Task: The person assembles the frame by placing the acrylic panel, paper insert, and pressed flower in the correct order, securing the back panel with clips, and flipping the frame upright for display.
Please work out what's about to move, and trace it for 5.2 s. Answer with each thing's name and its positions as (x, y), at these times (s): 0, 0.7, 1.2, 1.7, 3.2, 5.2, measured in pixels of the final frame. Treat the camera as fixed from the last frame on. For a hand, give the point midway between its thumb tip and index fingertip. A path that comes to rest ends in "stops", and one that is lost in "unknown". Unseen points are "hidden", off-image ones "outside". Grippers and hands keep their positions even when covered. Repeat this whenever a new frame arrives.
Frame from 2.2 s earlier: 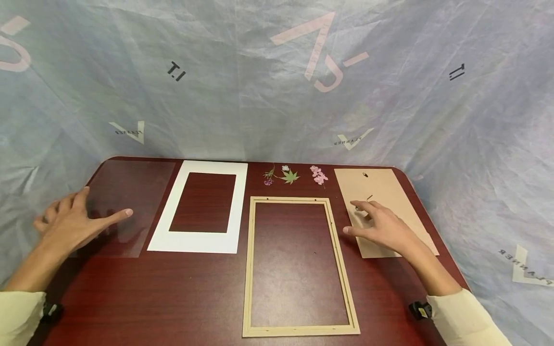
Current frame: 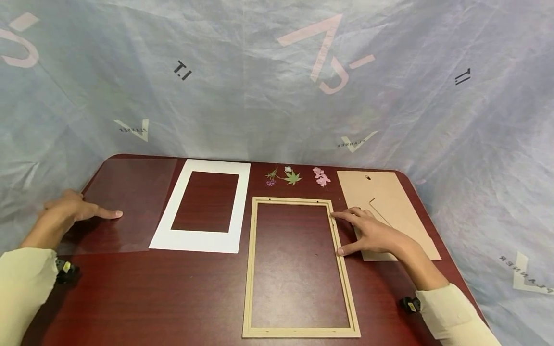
left hand: (92, 209) (96, 210) (88, 209) (84, 208) (72, 194) unknown

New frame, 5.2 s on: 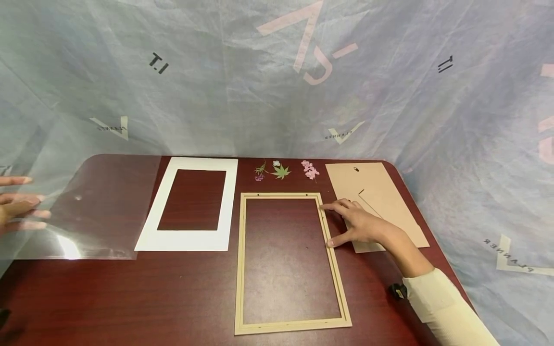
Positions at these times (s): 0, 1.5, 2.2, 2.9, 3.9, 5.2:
clear acrylic sheet: hidden (172, 209) (207, 228) (231, 233) (265, 239) (287, 240)
light wooden picture frame: (287, 257) (283, 246) stops

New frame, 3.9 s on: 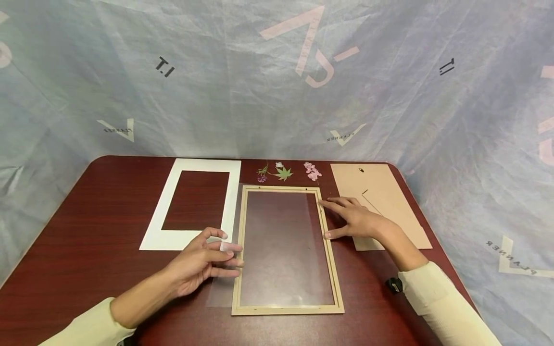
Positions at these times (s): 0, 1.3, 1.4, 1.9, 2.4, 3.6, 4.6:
clear acrylic sheet: (267, 239) (289, 240) (290, 240) (290, 241) (286, 242) stops
left hand: (229, 247) (247, 246) stops

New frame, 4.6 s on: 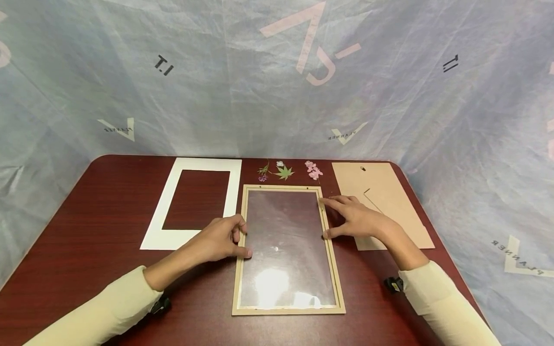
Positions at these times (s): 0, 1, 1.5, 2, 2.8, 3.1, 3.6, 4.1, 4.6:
white paper mat insert: (197, 199) (197, 199) (197, 199) (196, 200) (195, 201) (191, 201) (185, 198) (182, 192) hidden
left hand: (249, 246) (217, 211) (163, 196) (161, 204) (163, 202) (157, 198) (147, 195) (138, 195) unknown

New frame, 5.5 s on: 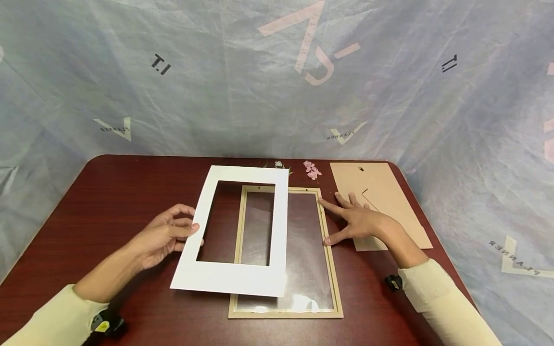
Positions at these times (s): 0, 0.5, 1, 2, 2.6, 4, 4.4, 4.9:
white paper mat insert: (238, 222) (257, 234) (271, 240) (284, 241) stops
left hand: (196, 222) (216, 236) (234, 239) (244, 245) (246, 244) (252, 224) stops

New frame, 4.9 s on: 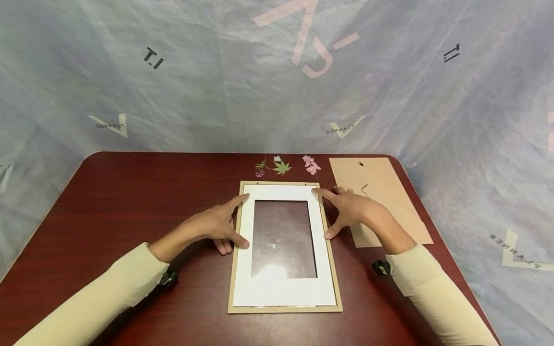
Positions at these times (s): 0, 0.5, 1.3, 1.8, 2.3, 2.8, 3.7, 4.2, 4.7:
left hand: (249, 218) (248, 245) (246, 251) (246, 250) (246, 250) (243, 229) unknown
right hand: (320, 213) (317, 230) (316, 244) (319, 241) (323, 242) (318, 234) (312, 226) (316, 192) (320, 176)

